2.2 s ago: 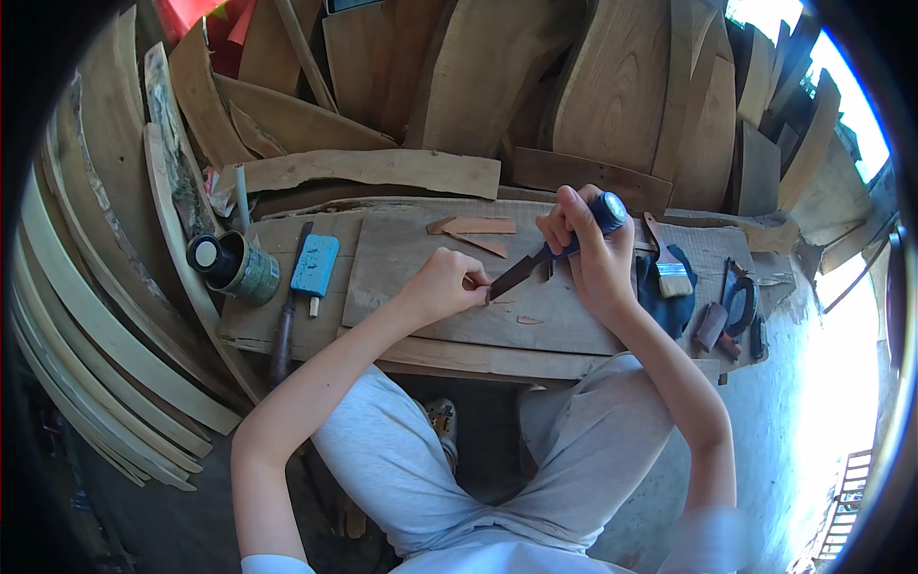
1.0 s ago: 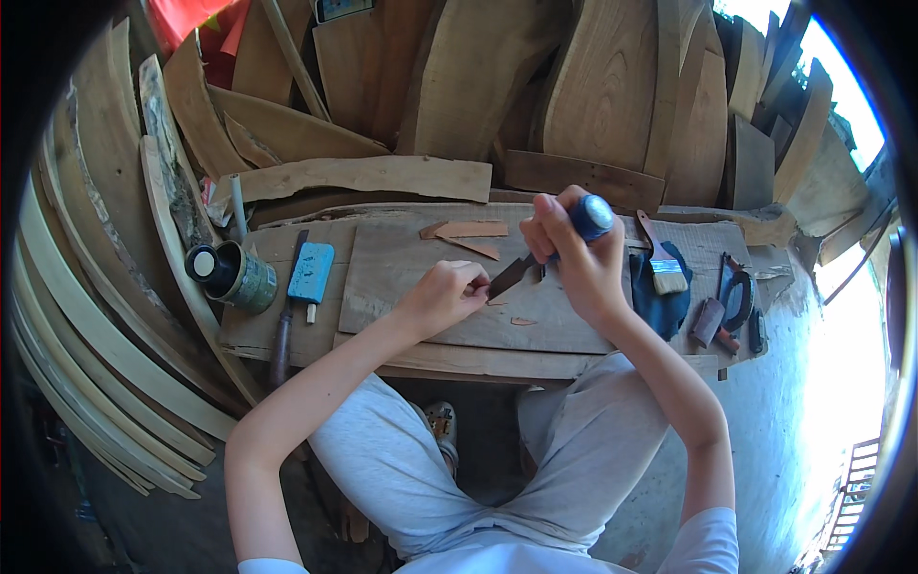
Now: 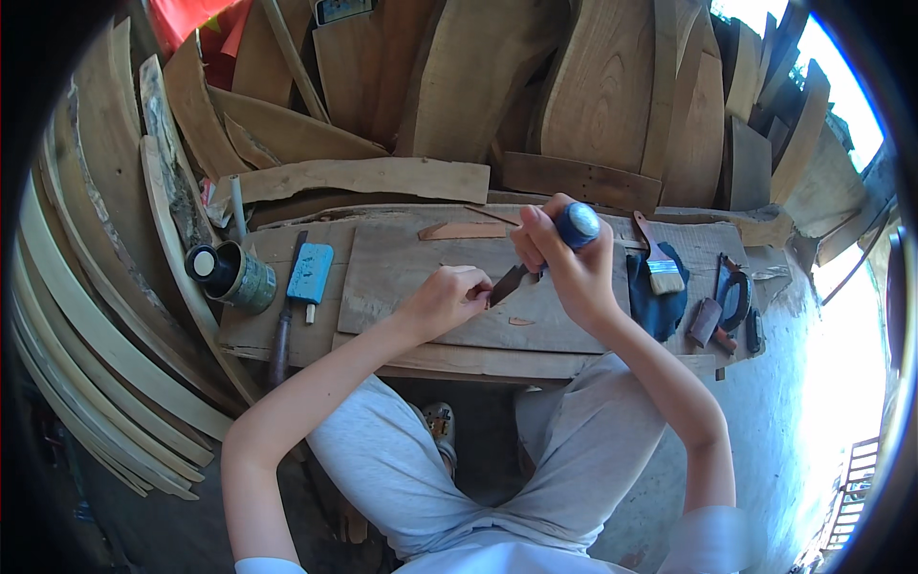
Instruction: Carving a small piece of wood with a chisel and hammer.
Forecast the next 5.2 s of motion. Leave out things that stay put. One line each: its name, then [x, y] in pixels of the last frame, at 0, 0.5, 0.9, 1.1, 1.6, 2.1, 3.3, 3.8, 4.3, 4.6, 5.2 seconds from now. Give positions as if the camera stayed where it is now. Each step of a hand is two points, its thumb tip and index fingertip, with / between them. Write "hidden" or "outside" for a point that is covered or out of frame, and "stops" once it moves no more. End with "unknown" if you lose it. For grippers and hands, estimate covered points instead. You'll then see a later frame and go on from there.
blue-handled chisel: [539, 257] [531, 258] [511, 264] [514, 269] [548, 251] [552, 255] [551, 278] [538, 266] [551, 258] [553, 254] [545, 251]
flat reddish wood strip: [469, 231] [469, 231] [469, 231] [469, 231] [469, 231] [467, 233] [473, 239] [462, 258] [469, 270] [475, 276] [464, 272]
left hand: [481, 300]/[484, 290] [481, 299]/[485, 289] [480, 300]/[483, 291] [481, 294]/[481, 287] [443, 259]/[438, 257] [426, 261]/[431, 226] [462, 246]/[456, 237] [473, 247]/[472, 233] [483, 265]/[481, 256] [492, 262]/[487, 255] [483, 253]/[480, 246]
right hand: [519, 215]/[526, 244] [519, 213]/[527, 241] [493, 231]/[505, 253] [494, 233]/[506, 256] [526, 212]/[539, 242] [523, 219]/[539, 248] [520, 251]/[535, 273] [515, 233]/[528, 257] [544, 223]/[550, 246] [544, 222]/[548, 241] [526, 217]/[533, 242]

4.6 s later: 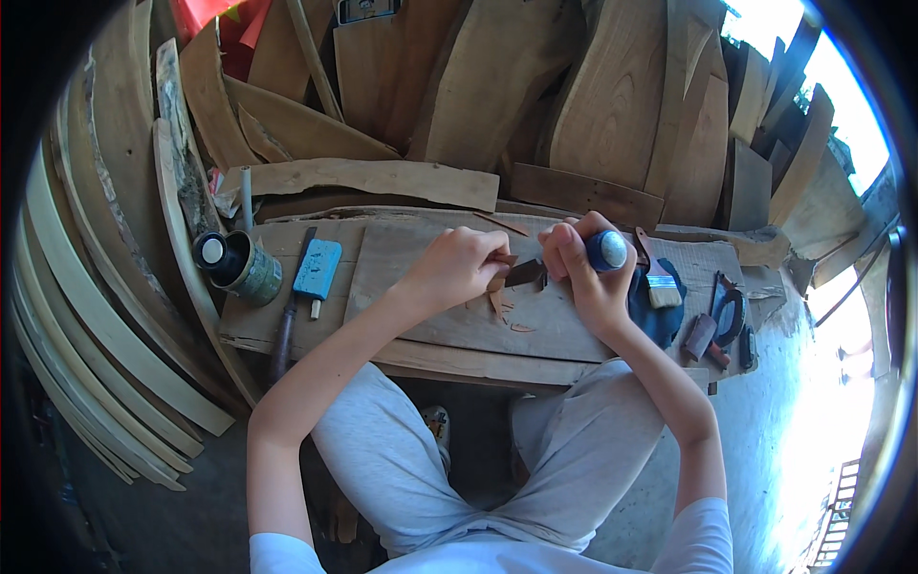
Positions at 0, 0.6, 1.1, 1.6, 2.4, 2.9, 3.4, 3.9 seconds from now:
blue-handled chisel: [565, 263] [556, 260] [526, 274] [533, 279] [542, 270] [562, 260] [590, 251] [568, 250]
flat reddish wood strip: [499, 276] [488, 272] [474, 249] [476, 274] [478, 276] [478, 273] [480, 272] [472, 275]
left hand: [502, 269]/[498, 262] [494, 259]/[491, 253] [486, 236]/[480, 226] [489, 261]/[483, 252] [489, 268]/[485, 258] [488, 267]/[487, 258] [487, 267]/[491, 257] [488, 272]/[493, 262]
right hand: [559, 232]/[561, 250] [540, 226]/[544, 251] [508, 248]/[517, 265] [517, 259]/[528, 273] [543, 229]/[551, 261] [598, 217]/[603, 258] [634, 210]/[636, 252] [594, 204]/[605, 246]

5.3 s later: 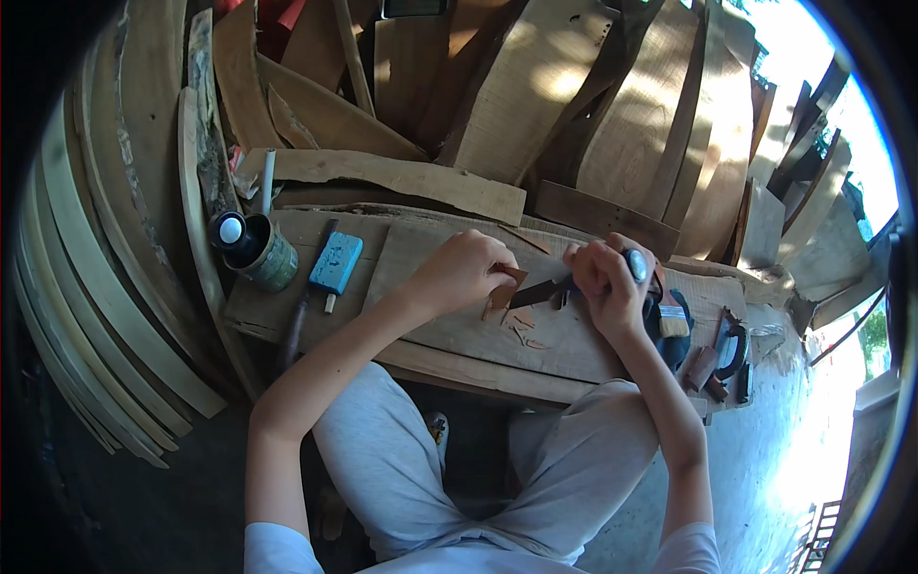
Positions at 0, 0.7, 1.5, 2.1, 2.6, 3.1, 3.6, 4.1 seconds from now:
blue-handled chisel: [577, 280] [578, 280] [587, 278] [573, 276] [584, 279] [582, 278] [583, 273] [596, 291]
left hand: [508, 280]/[513, 269] [508, 279]/[512, 268] [509, 280]/[513, 268] [506, 273]/[510, 262] [506, 276]/[512, 267] [511, 282]/[518, 274] [504, 280]/[513, 270] [522, 285]/[530, 279]

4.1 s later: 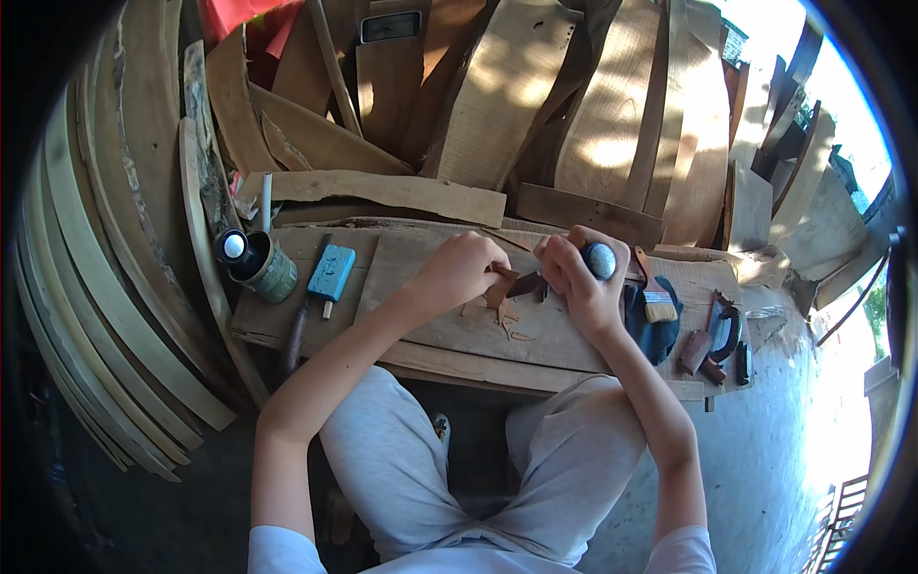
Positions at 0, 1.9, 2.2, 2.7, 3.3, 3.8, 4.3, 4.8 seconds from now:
blue-handled chisel: [559, 273] [557, 282] [546, 278] [581, 303] [586, 339] [562, 332] [540, 343] [537, 347]
flat reddish wood strip: [501, 286] [508, 291] [506, 291] [501, 282] [489, 284] [472, 272] [514, 315] [516, 310]
left hand: [501, 279]/[508, 273] [503, 297]/[507, 283] [499, 297]/[502, 283] [497, 288]/[494, 279] [488, 286]/[484, 282] [487, 280]/[478, 273] [541, 338]/[537, 307] [540, 337]/[541, 301]
right hand: [553, 236]/[568, 273] [580, 253]/[584, 291] [561, 251]/[560, 284] [630, 268]/[628, 308] [653, 288]/[644, 323] [623, 293]/[618, 326] [598, 306]/[593, 335] [592, 305]/[588, 335]

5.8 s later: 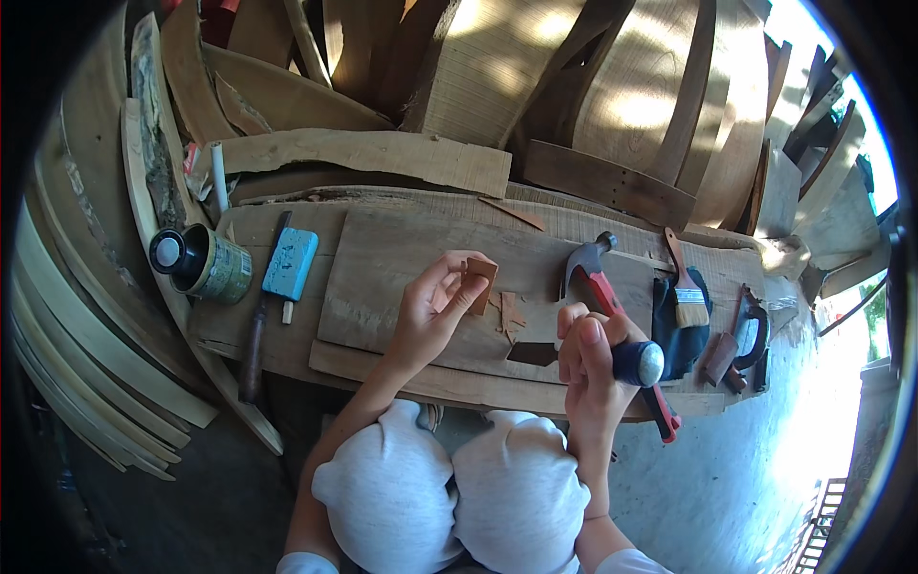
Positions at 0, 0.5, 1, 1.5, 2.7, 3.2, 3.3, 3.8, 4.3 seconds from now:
blue-handled chisel: [581, 356] [584, 367] [590, 366] [576, 336] [550, 307] [564, 310] [567, 315] [549, 307] [579, 323]
flat reddish wood strip: [479, 281] [490, 288] [481, 288] [497, 301] [482, 290] stops
left hand: [485, 281]/[488, 269] [488, 292]/[480, 284] [483, 293]/[481, 279] [490, 310]/[498, 292] [472, 296]/[476, 280] stops
right hand: [583, 321]/[596, 365] [584, 329]/[593, 384] [619, 333]/[621, 386] [617, 298]/[619, 355] [589, 260]/[589, 316] [603, 263]/[601, 318] [595, 258]/[596, 318] [576, 263]/[581, 314] [625, 287]/[623, 342]

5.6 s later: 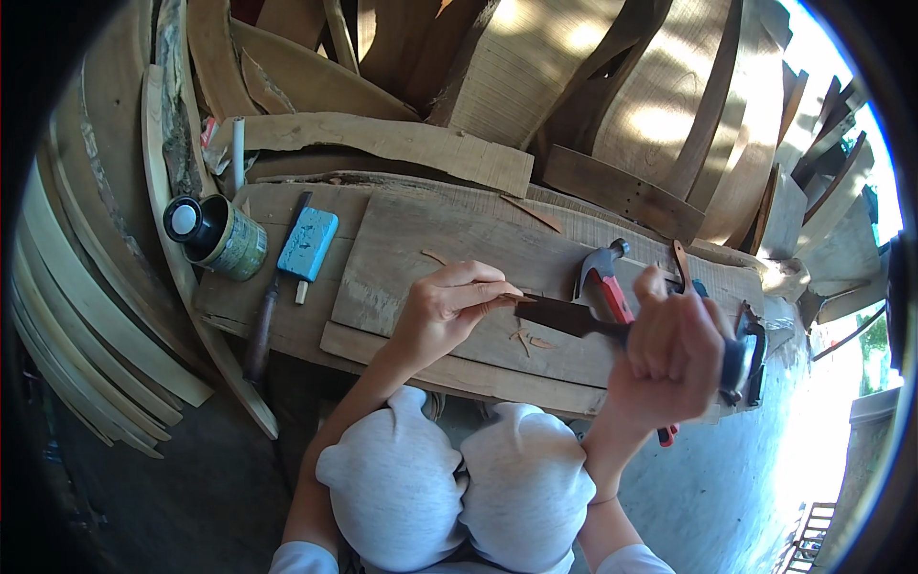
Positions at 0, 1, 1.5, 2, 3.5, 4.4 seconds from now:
blue-handled chisel: [622, 333] [623, 326] [642, 339] [616, 328] [548, 397] [537, 389]
flat reddish wood strip: [515, 298] [513, 298] [522, 300] [519, 300] [453, 310] [433, 330]
left hand: [499, 302]/[510, 287] [505, 305]/[512, 289] [508, 307]/[518, 292] [508, 306]/[514, 292] [499, 349]/[493, 327] [494, 361]/[495, 341]
right hand: [692, 305]/[677, 364] [713, 292]/[699, 356] [727, 303]/[710, 364] [693, 283]/[686, 346] [495, 422]/[524, 426] [484, 429]/[513, 428]

